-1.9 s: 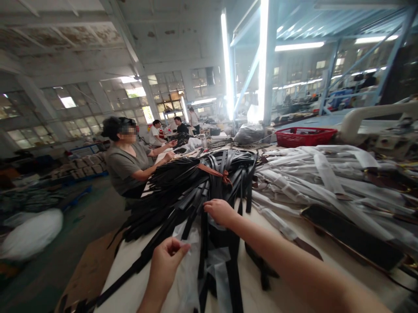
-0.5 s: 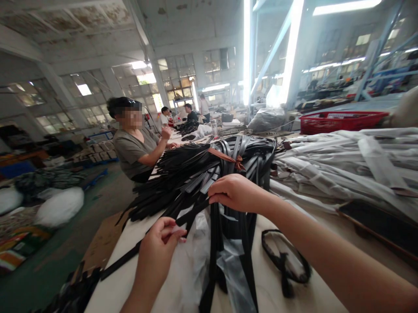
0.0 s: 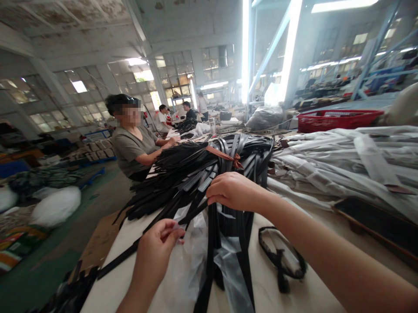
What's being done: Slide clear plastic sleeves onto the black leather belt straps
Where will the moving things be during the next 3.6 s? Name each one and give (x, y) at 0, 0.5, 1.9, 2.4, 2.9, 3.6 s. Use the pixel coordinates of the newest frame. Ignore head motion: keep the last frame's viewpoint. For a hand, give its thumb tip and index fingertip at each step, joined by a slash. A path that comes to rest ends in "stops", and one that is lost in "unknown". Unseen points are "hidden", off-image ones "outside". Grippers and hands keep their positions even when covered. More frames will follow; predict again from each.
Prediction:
black leather belt strap: (212, 210) (209, 218) (194, 245) (200, 247) hidden outside
clear plastic sleeve: (180, 261) (187, 269) (182, 276) outside hidden outside
left hand: (184, 227)/(179, 228) (195, 238)/(197, 248) (196, 250)/(196, 263) unknown
right hand: (207, 201)/(213, 205) (210, 210)/(215, 211) (192, 240)/(198, 240) outside unknown

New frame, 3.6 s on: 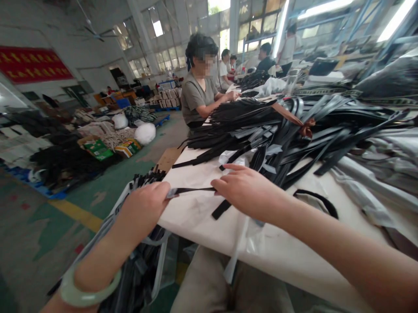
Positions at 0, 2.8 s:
black leather belt strap: (195, 189) (178, 177)
clear plastic sleeve: (170, 194) (152, 193)
left hand: (173, 196)/(169, 202) (146, 197)/(146, 214)
right hand: (216, 192)/(217, 195) (214, 169)/(208, 186)

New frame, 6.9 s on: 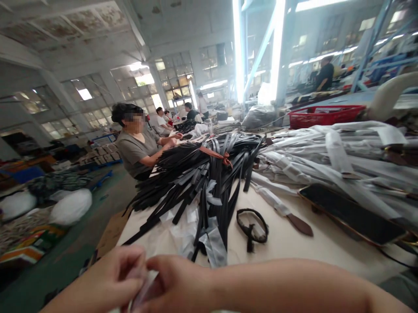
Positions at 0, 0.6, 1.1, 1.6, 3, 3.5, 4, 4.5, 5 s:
black leather belt strap: hidden (203, 202) (221, 221) (226, 177) (209, 199) (197, 232) (175, 296) outside (164, 300)
clear plastic sleeve: (144, 291) (180, 244) (181, 248) (183, 250) (192, 241) (173, 296) outside hidden outside
left hand: (151, 268)/(140, 272) (186, 219)/(182, 215) (192, 218)/(188, 220) (197, 226)/(192, 228) (204, 225)/(205, 233) unknown

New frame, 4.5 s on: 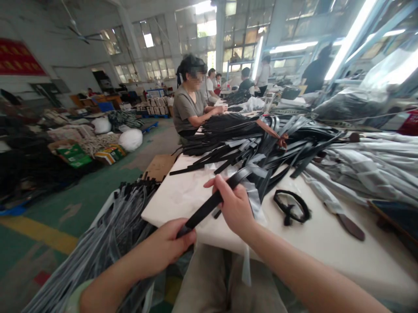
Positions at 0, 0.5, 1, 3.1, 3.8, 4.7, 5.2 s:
black leather belt strap: (206, 209) (222, 201) (210, 194) hidden hidden hidden hidden
clear plastic sleeve: (153, 274) (178, 246) (190, 225) hidden hidden hidden hidden
clear plastic sleeve: hidden hidden hidden hidden (194, 167) (144, 164) (181, 167)
left hand: (204, 232)/(198, 241) (211, 223)/(207, 221) (214, 216)/(214, 200) unknown
right hand: (212, 185)/(201, 197) (202, 200)/(193, 201) (203, 202)/(204, 209) (239, 184)/(233, 184) (245, 168)/(244, 171) (219, 160)/(221, 157) (223, 150)/(224, 149)

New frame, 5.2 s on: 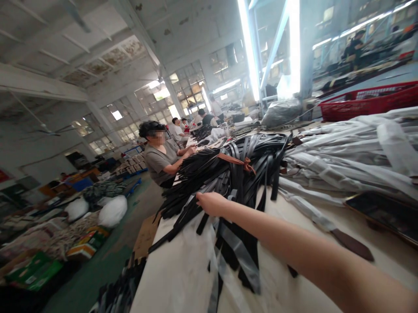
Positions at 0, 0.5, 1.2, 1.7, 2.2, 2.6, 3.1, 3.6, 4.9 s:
black leather belt strap: (204, 198) (269, 222) (261, 212) (265, 206) (267, 205) (266, 204) (262, 204) (243, 196) (240, 212)
clear plastic sleeve: (152, 259) (205, 241) (211, 256) (211, 252) (213, 251) (214, 251) (216, 250) (194, 258) hidden
right hand: (197, 206)/(199, 203) (250, 200)/(248, 196) (220, 246)/(224, 243) (234, 227)/(233, 231) (238, 239)/(230, 235) (239, 239)/(233, 236) (236, 248)/(235, 236) (218, 236)/(220, 239) (226, 264)/(231, 261)

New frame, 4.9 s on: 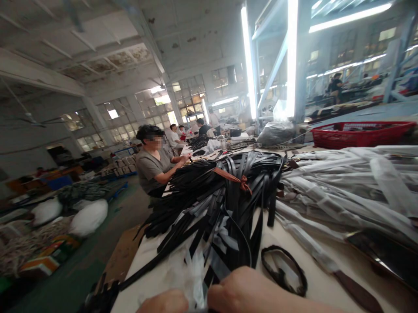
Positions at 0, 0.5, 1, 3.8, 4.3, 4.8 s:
black leather belt strap: (238, 243) (199, 307) (194, 297) hidden hidden hidden
right hand: outside/(226, 312) (211, 294)/(226, 306) (208, 294)/outside unknown

